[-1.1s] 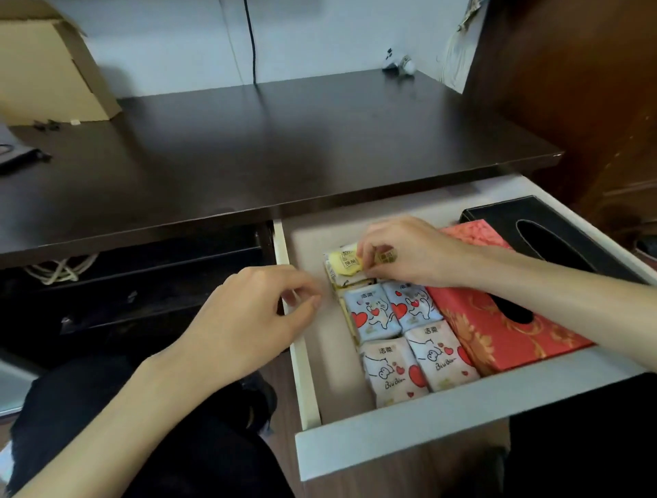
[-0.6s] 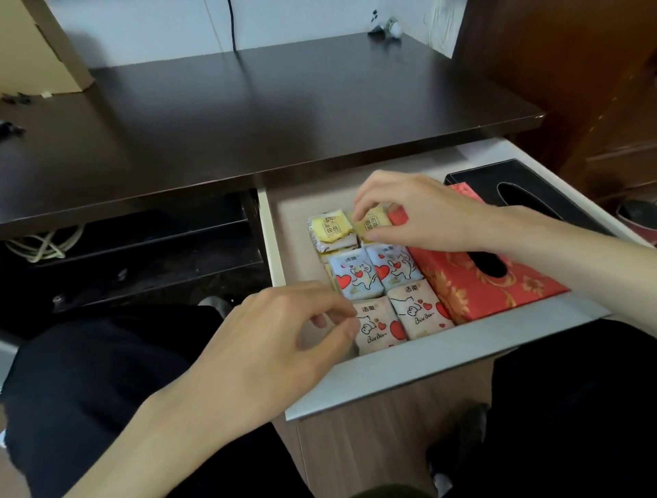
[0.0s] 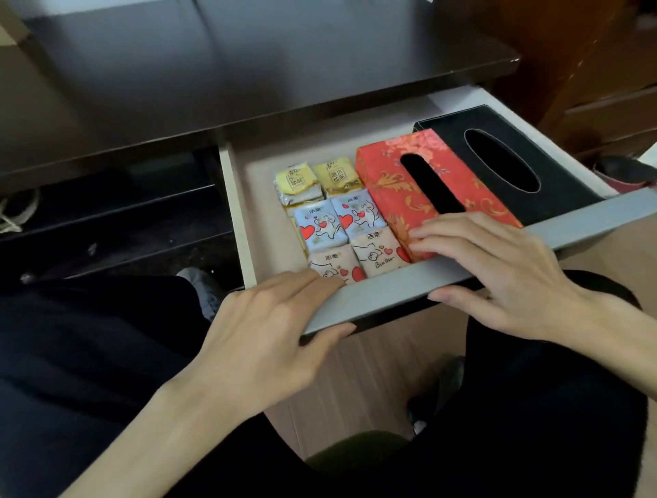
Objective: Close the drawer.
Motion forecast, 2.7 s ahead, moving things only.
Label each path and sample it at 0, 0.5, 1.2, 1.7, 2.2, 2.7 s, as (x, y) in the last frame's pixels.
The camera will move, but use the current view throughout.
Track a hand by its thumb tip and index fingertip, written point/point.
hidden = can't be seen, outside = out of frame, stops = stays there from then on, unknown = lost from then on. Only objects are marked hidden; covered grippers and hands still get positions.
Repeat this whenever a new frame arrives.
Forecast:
dark wooden drawer with silver trim: (421, 216) (395, 177) (385, 178) (367, 157) (344, 148) (343, 145)
left hand: (350, 326)/(339, 288) (314, 223)/(309, 192) (276, 268)/(225, 230) (293, 211)/(228, 179) (289, 183)/(244, 140) (267, 168)/(256, 135)
right hand: (427, 284)/(415, 239) (378, 200)/(376, 162) (458, 171)/(526, 141) (428, 137)/(492, 114) (398, 119)/(443, 102) (408, 153)/(400, 140)

